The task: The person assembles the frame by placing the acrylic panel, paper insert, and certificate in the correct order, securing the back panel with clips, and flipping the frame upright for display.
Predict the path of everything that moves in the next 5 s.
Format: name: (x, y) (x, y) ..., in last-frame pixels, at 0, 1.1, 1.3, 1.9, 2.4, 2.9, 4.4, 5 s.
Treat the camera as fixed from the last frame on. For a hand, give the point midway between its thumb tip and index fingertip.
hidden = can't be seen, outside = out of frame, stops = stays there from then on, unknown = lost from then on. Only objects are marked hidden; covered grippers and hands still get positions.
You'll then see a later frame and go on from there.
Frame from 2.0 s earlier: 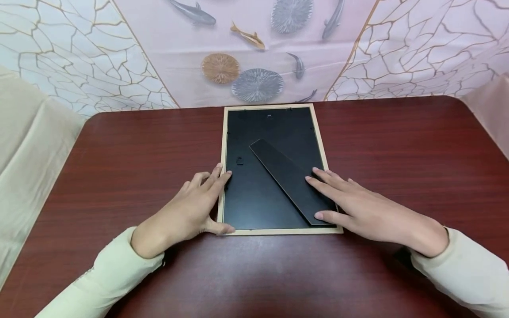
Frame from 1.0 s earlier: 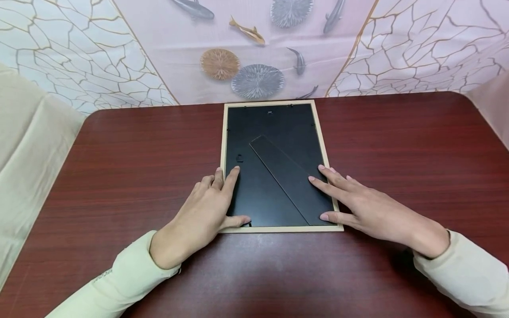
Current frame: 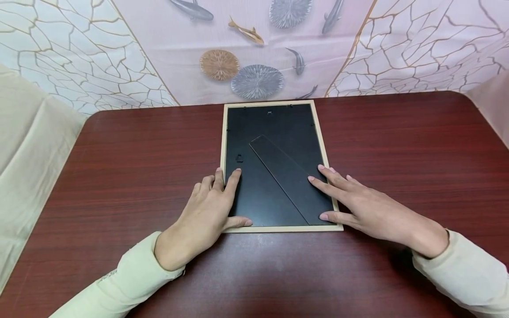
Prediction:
wooden picture frame with black back and stand: (275, 161) (275, 161) (275, 162) (265, 175) (266, 178) (266, 179) (270, 139) (283, 137)
left hand: (250, 196) (253, 204) (252, 204) (222, 196) (201, 183) (214, 195) (205, 168) (204, 160)

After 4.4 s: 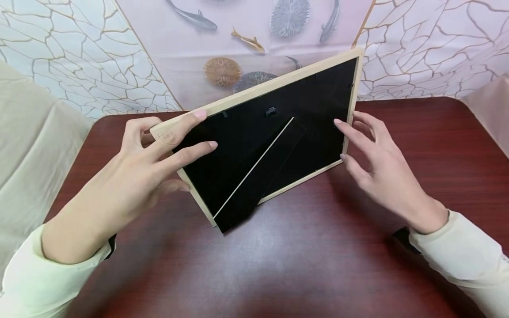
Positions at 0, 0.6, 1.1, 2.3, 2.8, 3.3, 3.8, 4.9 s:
wooden picture frame with black back and stand: (270, 141) (282, 139) (282, 137) (284, 119) (285, 119) (283, 120) (285, 120) (300, 139)
left hand: (208, 168) (207, 160) (205, 150) (200, 127) (202, 136) (205, 127) (206, 116) (255, 76)
right hand: (341, 142) (277, 175) (283, 181) (291, 184) (358, 136) (415, 95) (412, 120) (365, 218)

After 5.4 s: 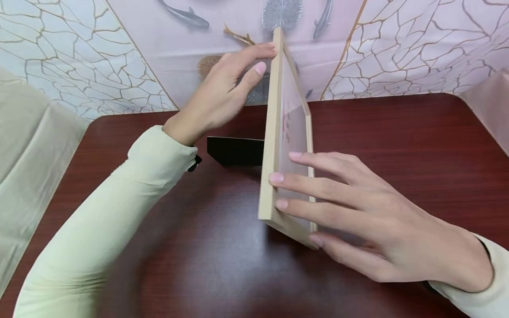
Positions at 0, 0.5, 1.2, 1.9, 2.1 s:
left hand: (275, 62) (291, 57) (263, 183) (241, 192) unknown

